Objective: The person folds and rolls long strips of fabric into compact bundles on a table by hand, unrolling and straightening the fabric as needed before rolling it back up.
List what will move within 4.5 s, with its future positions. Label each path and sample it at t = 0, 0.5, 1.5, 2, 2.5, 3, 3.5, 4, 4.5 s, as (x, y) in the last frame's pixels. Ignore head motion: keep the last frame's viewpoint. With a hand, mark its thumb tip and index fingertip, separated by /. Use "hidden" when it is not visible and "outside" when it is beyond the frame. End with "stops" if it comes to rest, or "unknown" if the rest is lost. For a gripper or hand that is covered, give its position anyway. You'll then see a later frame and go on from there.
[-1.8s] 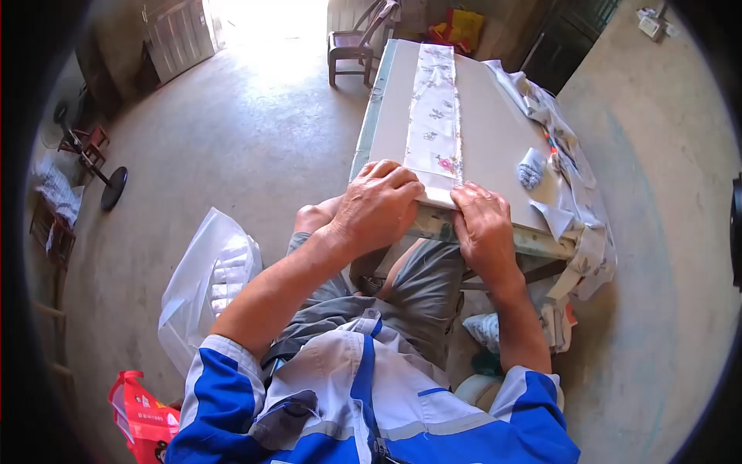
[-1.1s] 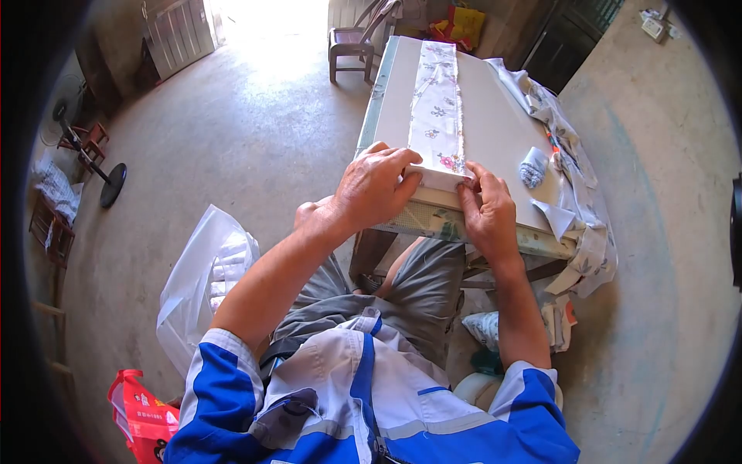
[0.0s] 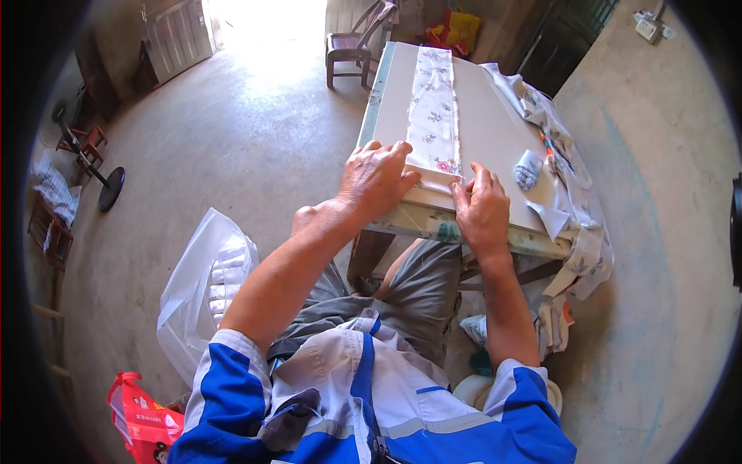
left hand: (415, 176)/(404, 150) (416, 176)/(402, 146) (434, 215)/(431, 177) (423, 210)/(428, 192) (412, 191)/(420, 183) (416, 177)/(416, 162) (415, 174)/(411, 153) (414, 173)/(409, 147) (416, 179)/(414, 169)
right hand: (453, 186)/(469, 165) (406, 232)/(444, 173) (417, 241)/(447, 182) (440, 229)/(452, 193) (452, 208)/(453, 192) (458, 188)/(465, 171) (454, 182)/(466, 166) (456, 184)/(472, 164) (400, 228)/(437, 172)

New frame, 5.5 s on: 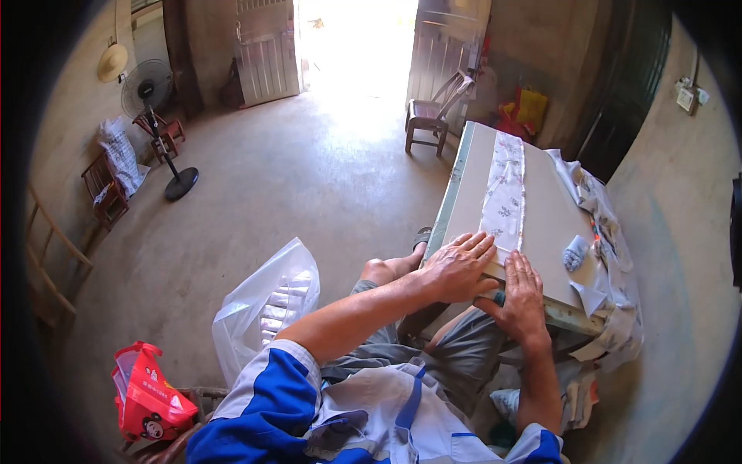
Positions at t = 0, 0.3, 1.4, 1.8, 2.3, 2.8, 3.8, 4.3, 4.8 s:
left hand: (495, 285)/(492, 244) (486, 281)/(490, 257) (482, 267)/(491, 257) (484, 257)/(486, 245) (484, 252)/(483, 236) (486, 252)/(489, 227) (504, 288)/(510, 251) (497, 284)/(506, 257) (489, 279)/(499, 265)
right hand: (475, 303)/(511, 256) (478, 303)/(509, 263) (512, 280)/(515, 270) (516, 271)/(522, 259) (514, 262)/(527, 248) (511, 262)/(532, 249) (501, 275)/(516, 249) (498, 294)/(513, 264) (510, 286)/(514, 270)

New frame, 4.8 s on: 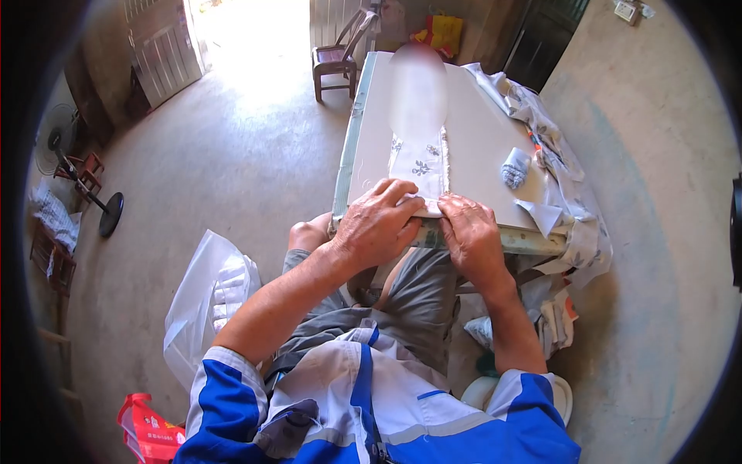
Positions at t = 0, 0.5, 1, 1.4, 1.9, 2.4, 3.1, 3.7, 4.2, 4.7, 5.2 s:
white floral fabric strip: (419, 135) (420, 136) (418, 132) (418, 132) (423, 130) (444, 131) (443, 141) (422, 139) (420, 132) stops
left hand: (414, 220)/(422, 201) (403, 206)/(413, 193) (405, 193)/(402, 172) (406, 190)/(397, 163) (403, 188)/(389, 156) (412, 206)/(421, 181) (413, 213)/(423, 195) (414, 216)/(421, 198) (405, 197)/(410, 184) (407, 186)/(405, 166) (407, 183)/(400, 158)
right hand: (442, 222)/(442, 202) (446, 216)/(448, 197) (448, 200)/(455, 180) (445, 195)/(459, 174) (388, 228)/(410, 179) (394, 240)/(430, 183) (414, 245)/(433, 199) (441, 219)/(440, 199) (449, 204)/(448, 188) (447, 190)/(457, 172) (444, 186)/(458, 169)

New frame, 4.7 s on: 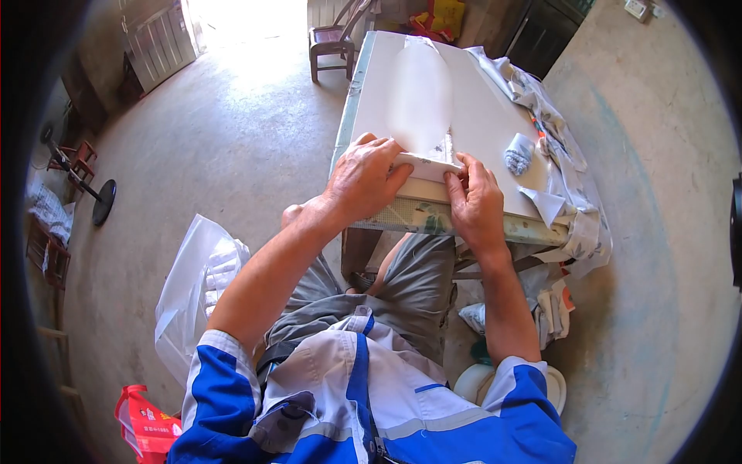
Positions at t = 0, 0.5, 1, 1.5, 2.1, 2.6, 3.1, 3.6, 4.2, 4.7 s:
left hand: (406, 169)/(405, 147) (407, 165)/(399, 138) (410, 169)/(410, 159) (407, 168)/(408, 164) (418, 201)/(419, 175) (405, 200)/(411, 187) (402, 185)/(409, 175) (395, 183)/(403, 170) (401, 169)/(399, 156) (402, 167)/(396, 145)
right hand: (449, 173)/(460, 154) (446, 169)/(461, 152) (443, 169)/(448, 162) (411, 199)/(427, 157) (430, 205)/(440, 172) (438, 205)/(438, 184) (448, 195)/(445, 177) (447, 192)/(447, 178) (447, 181)/(456, 162) (446, 177)/(459, 158)

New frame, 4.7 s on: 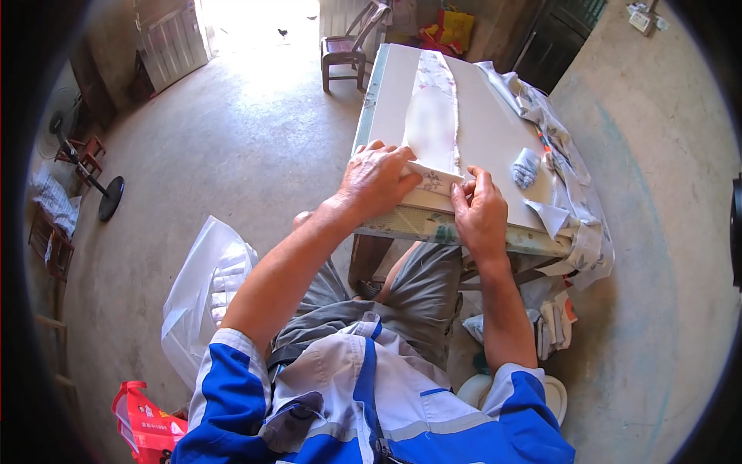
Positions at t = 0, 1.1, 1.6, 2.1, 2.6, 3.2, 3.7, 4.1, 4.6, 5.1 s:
left hand: (415, 179)/(410, 157) (426, 199)/(428, 176) (419, 208)/(425, 189) (419, 203)/(424, 191) (413, 196)/(421, 186) (408, 185)/(410, 173) (415, 174)/(411, 156) (413, 173)/(405, 148) (413, 174)/(400, 142) (427, 191)/(430, 182)
right hand: (456, 188)/(469, 171) (419, 217)/(439, 175) (437, 217)/(436, 192) (446, 208)/(443, 191) (455, 206)/(453, 191) (458, 200)/(461, 185) (456, 189)/(468, 172) (452, 184)/(468, 165) (415, 214)/(434, 176) (432, 213)/(443, 179)

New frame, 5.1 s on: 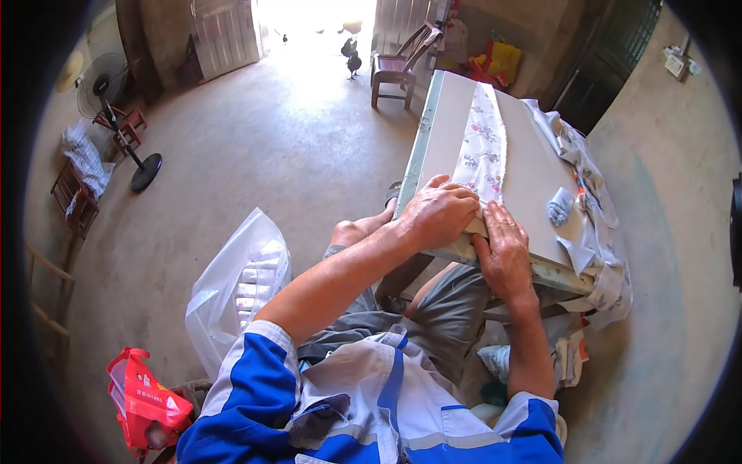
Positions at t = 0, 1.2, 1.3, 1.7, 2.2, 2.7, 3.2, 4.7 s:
left hand: (472, 217)/(476, 210) (461, 222)/(471, 214) (460, 222)/(469, 212) (459, 215)/(462, 202) (463, 207)/(457, 185) (461, 203)/(453, 179) (463, 205)/(455, 176) (469, 237)/(470, 219)
right hand: (474, 238)/(488, 208) (496, 238)/(498, 225) (497, 238)/(500, 224) (499, 231)/(505, 217) (500, 220)/(511, 208) (496, 216)/(512, 204) (446, 231)/(465, 195) (485, 249)/(487, 227)

